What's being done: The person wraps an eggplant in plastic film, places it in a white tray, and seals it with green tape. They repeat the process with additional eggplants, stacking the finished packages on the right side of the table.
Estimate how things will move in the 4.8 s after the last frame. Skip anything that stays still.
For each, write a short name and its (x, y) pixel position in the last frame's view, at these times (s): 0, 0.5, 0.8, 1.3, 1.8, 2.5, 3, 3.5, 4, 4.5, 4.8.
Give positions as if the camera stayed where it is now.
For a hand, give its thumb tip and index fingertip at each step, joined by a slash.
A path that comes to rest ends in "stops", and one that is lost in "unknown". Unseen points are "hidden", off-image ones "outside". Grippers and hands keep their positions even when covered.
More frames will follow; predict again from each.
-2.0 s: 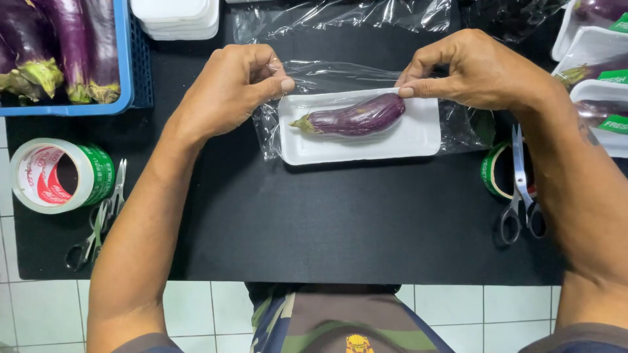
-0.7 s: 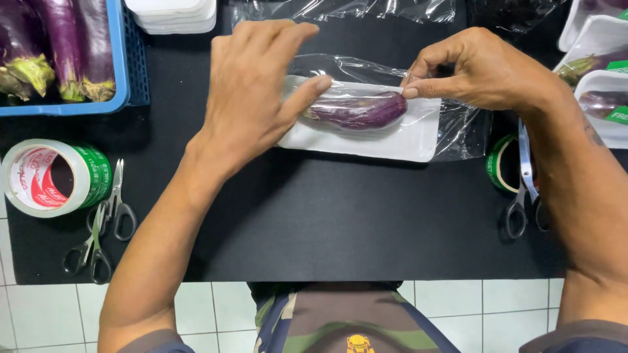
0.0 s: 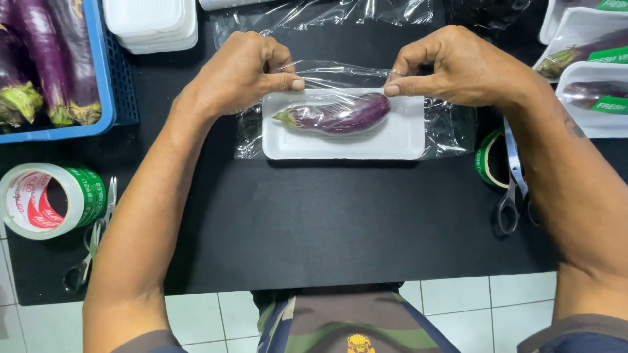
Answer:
white foam tray with eggplant in plastic film: (343, 124) (344, 108) (351, 153) (349, 154) (353, 160) (351, 158) (354, 157) (360, 155) (362, 156) stops
left hand: (305, 87)/(276, 93) (300, 86)/(270, 96) (298, 169)/(286, 175) (292, 161)/(290, 168) (299, 168)/(288, 176) (296, 173)/(279, 170) (258, 147)/(251, 147) (402, 168)/(388, 156) (400, 158)/(378, 157) (364, 168)/(347, 163) (377, 163)/(341, 162)
right hand: (387, 94)/(388, 94) (399, 96)/(413, 90) (406, 161)/(420, 158) (402, 154)/(417, 155) (408, 164)/(419, 160) (405, 156)/(417, 166) (403, 156)/(414, 163) (404, 154)/(411, 159) (407, 156)/(410, 161) (405, 159)/(413, 163) (404, 164)/(414, 169)

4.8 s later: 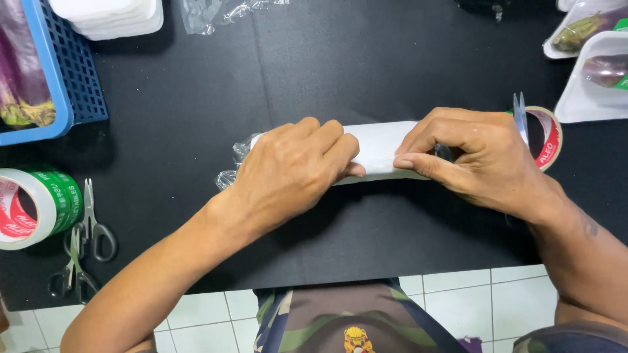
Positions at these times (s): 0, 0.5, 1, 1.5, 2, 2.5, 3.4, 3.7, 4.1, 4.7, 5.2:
white foam tray with eggplant in plastic film: (355, 152) (351, 149) (351, 150) (378, 103) (345, 177) (338, 177) (326, 175) (328, 176) (333, 179) (345, 196) (331, 179)
left hand: (367, 162)/(328, 161) (392, 168)/(397, 160) (371, 154)/(396, 142) (365, 100)/(384, 54) (300, 149)/(357, 130) (320, 119)/(316, 48) (315, 107)/(316, 37) (315, 94)/(345, 82) (363, 164)/(330, 114) (370, 195)/(324, 91) (329, 121)/(328, 125)
right hand: (398, 162)/(409, 166) (401, 159)/(415, 166) (400, 153)/(430, 136) (561, 56)/(505, 50) (380, 129)/(358, 150) (434, 63)/(438, 19) (335, 54)/(348, 61) (331, 39)/(349, 53) (340, 46)/(349, 64) (340, 124)/(361, 143) (396, 85)/(347, 103)

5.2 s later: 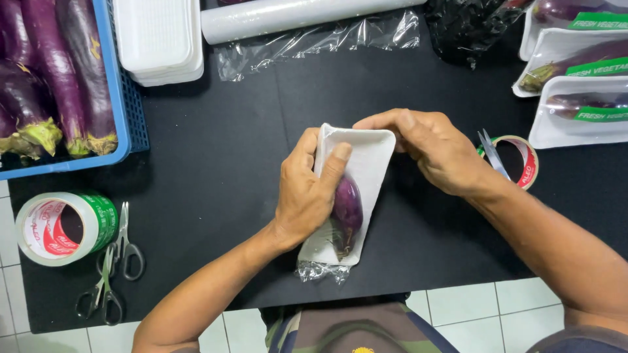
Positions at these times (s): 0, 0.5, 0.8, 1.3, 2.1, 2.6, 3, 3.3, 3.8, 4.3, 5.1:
white foam tray with eggplant in plastic film: (345, 194) (313, 161) (320, 164) (344, 194) (325, 219) (324, 218) (323, 215) (321, 217) (320, 214) (320, 216) (350, 223)
left hand: (345, 145)/(342, 150) (259, 107)/(287, 130) (227, 113)/(271, 88) (273, 162)/(257, 110) (318, 136)/(336, 115) (331, 128)/(328, 137) (329, 119)/(331, 116) (339, 128)/(342, 121) (316, 118)/(316, 95) (319, 134)/(327, 125) (370, 221)/(354, 171)
right hand: (397, 116)/(356, 132) (345, 176)/(323, 173) (353, 166)/(329, 170) (342, 163)/(338, 176) (372, 153)/(367, 145) (366, 140)/(372, 143) (356, 135)/(356, 140) (349, 151)/(348, 129) (341, 139)/(349, 146) (322, 128)/(338, 140) (358, 136)/(370, 147)

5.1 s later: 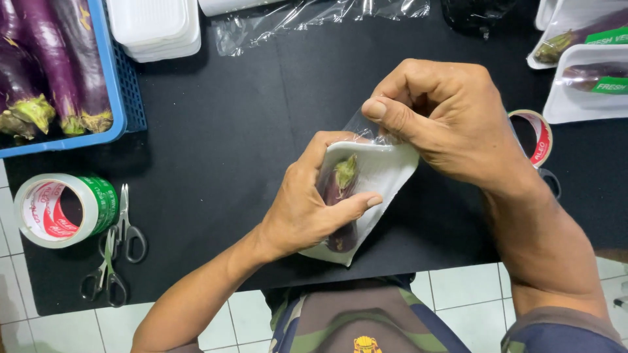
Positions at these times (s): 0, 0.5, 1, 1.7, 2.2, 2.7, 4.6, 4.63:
white foam tray with eggplant in plastic film: (355, 199) (365, 190) (352, 197) (342, 195) (331, 183) (355, 155) stops
left hand: (376, 197)/(359, 145) (400, 209)/(323, 104) (378, 165)/(353, 140) (327, 126)/(334, 148) (262, 104)/(302, 133) (328, 153)/(296, 91) outside outside
right hand: (364, 106)/(376, 118) (365, 114)/(378, 134) (349, 141)/(344, 147) (376, 125)/(381, 166) (335, 220)/(308, 175) (334, 193)/(335, 123) unknown

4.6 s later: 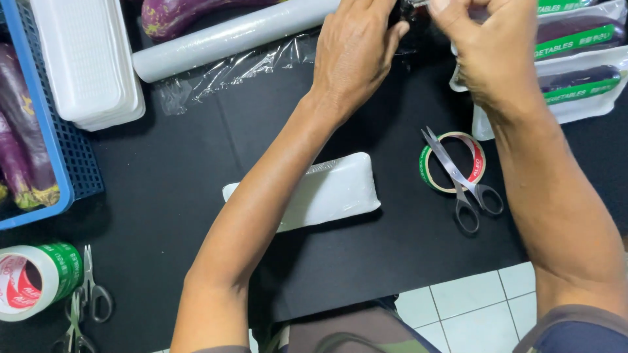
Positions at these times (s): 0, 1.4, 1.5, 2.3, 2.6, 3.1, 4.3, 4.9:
white foam tray with eggplant in plastic film: (304, 194) (263, 167) stops
left hand: (401, 26)/outside (298, 238)/(291, 146) (297, 236)/(289, 150) (295, 241)/(284, 153) (327, 160)/(309, 102) (407, 23)/(392, 0) (294, 156)/(290, 130) (294, 150)/(290, 138)

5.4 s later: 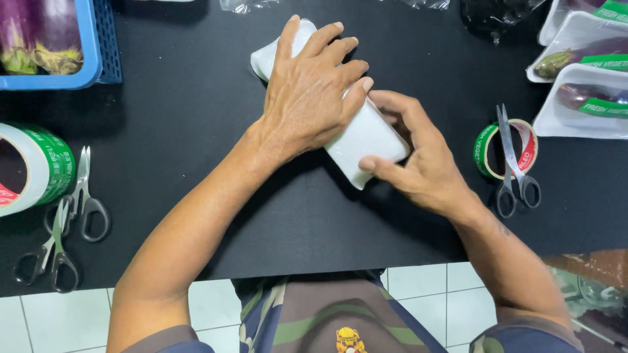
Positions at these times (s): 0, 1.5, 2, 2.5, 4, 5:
left hand: (366, 79)/(361, 71) outside unknown
right hand: (361, 156)/(374, 98) outside/(546, 1) outside/(557, 10) (415, 136)/(409, 134) outside outside

